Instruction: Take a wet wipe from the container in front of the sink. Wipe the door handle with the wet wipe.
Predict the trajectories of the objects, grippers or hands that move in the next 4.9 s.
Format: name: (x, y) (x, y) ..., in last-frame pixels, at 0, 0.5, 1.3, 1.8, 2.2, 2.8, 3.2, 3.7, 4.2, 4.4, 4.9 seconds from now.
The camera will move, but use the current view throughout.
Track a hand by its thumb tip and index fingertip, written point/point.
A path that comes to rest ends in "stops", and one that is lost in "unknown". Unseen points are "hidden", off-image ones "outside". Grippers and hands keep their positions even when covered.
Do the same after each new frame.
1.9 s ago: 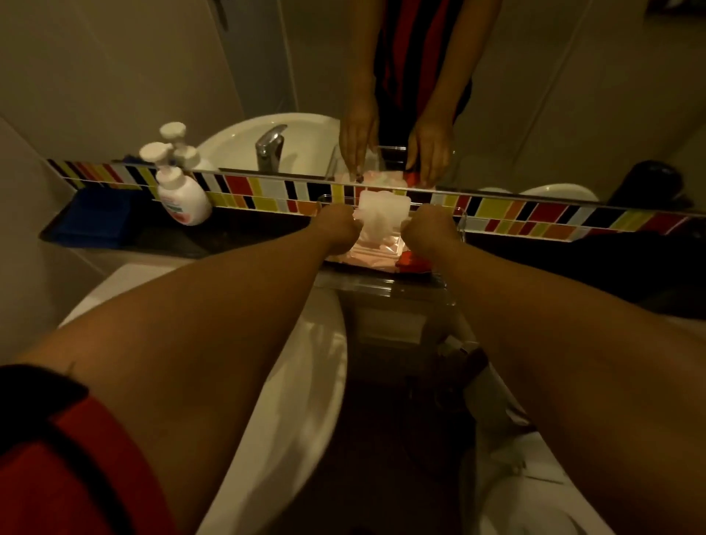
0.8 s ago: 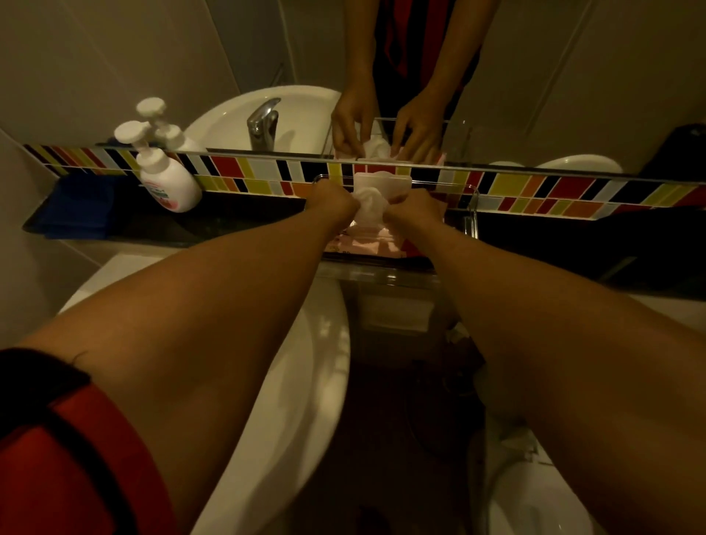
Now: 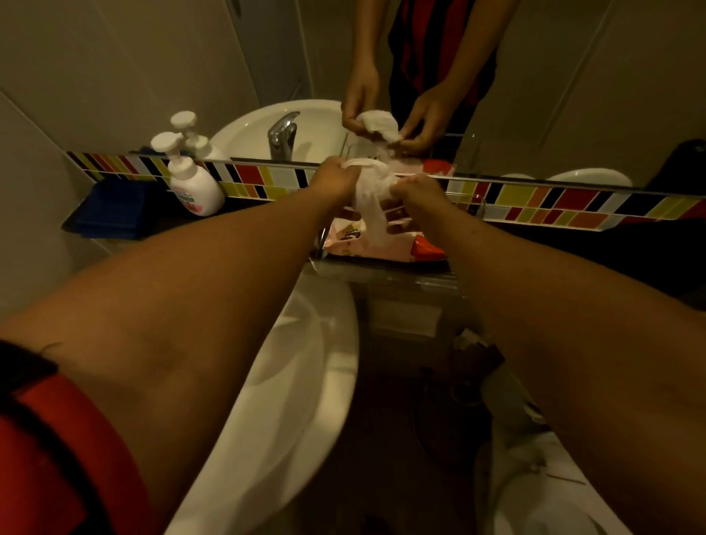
white wet wipe: (372, 190) (325, 202) outside outside hidden outside outside outside outside outside outside
left hand: (359, 168)/(355, 169) (320, 194)/(312, 198) outside unknown
right hand: (387, 191)/(383, 197) (326, 210)/(332, 210) outside outside unknown

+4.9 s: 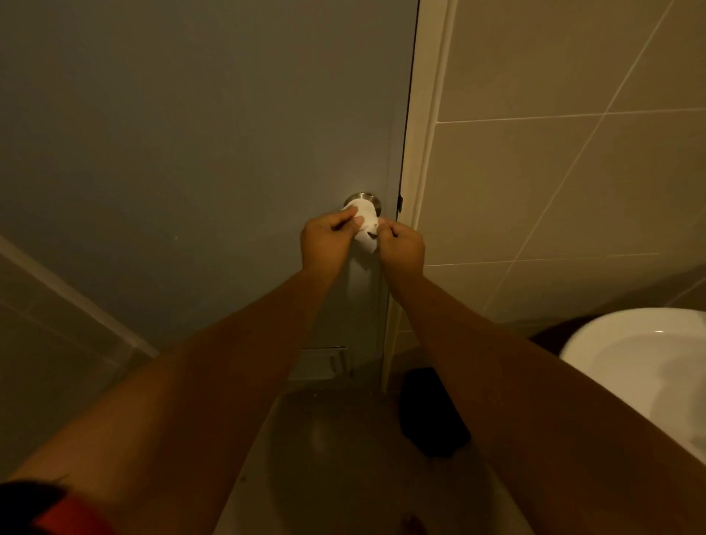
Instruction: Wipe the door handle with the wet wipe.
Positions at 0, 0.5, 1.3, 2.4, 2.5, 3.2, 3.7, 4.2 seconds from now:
left hand: (359, 221)/(351, 212) (349, 226)/(346, 222) (363, 213)/(361, 206) (346, 220)/(351, 220) (342, 228)/(349, 237) (350, 212)/(351, 219) (352, 209)/(352, 215) (353, 234)/(341, 221)
right hand: (383, 222)/(374, 227) (377, 214)/(374, 214) (375, 219)/(365, 227) (376, 215)/(379, 215) (374, 213)/(374, 216) (369, 210)/(367, 216) (372, 213)/(368, 217) (374, 237)/(378, 234)

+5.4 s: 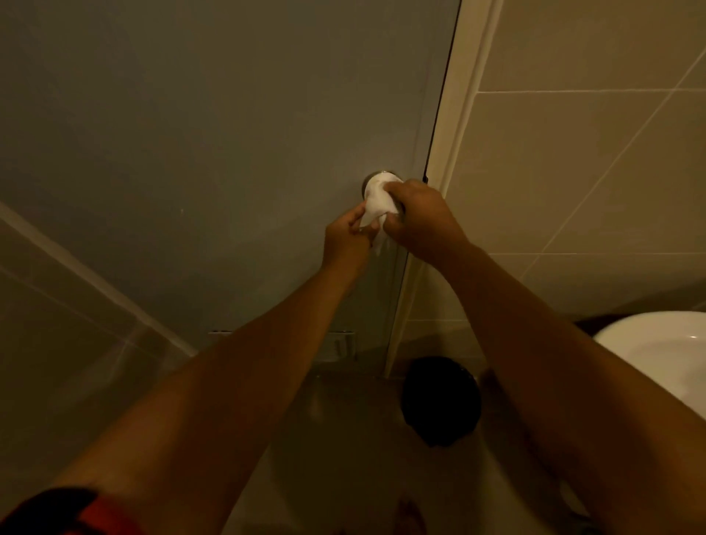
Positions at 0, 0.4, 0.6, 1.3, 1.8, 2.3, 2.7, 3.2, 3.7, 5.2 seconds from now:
white wet wipe: (378, 199) (388, 199) (389, 201) (390, 211) (380, 195) (381, 208) (382, 233) (382, 178) (379, 193) (379, 206)
left hand: (377, 219)/(371, 205) (375, 213)/(383, 186) (381, 206)/(383, 186) (382, 192)/(382, 184) (361, 212)/(367, 228) (367, 197)/(377, 213) (370, 232)/(367, 239) (361, 185)/(357, 194) (374, 205)/(375, 210) (371, 218)/(366, 198)
right hand: (388, 214)/(387, 188) (379, 219)/(386, 213) (384, 222)/(383, 218) (397, 206)/(373, 211) (370, 199)/(388, 201) (399, 185)/(388, 206) (395, 234)/(400, 247) (400, 172)/(405, 175) (396, 186)/(389, 190) (394, 213)/(391, 205)

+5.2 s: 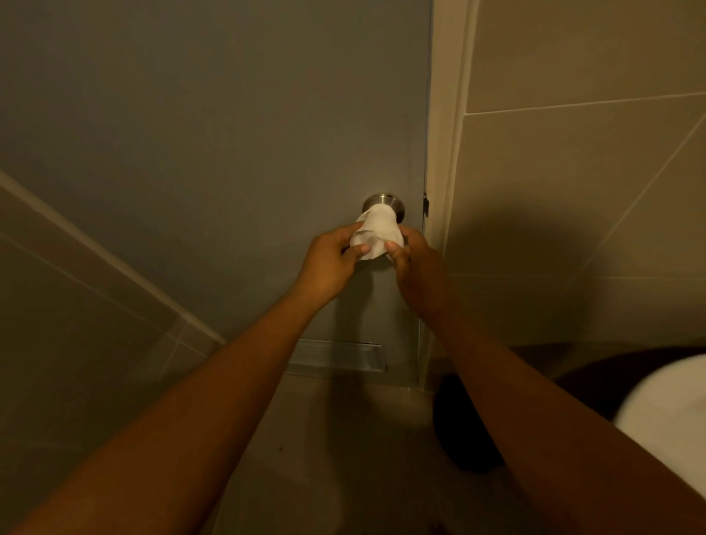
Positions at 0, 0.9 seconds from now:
white wet wipe: (377, 231) (445, 265)
left hand: (367, 243)/(365, 222) (427, 277)/(425, 275)
right hand: (390, 238)/(392, 228) (474, 272)/(466, 263)

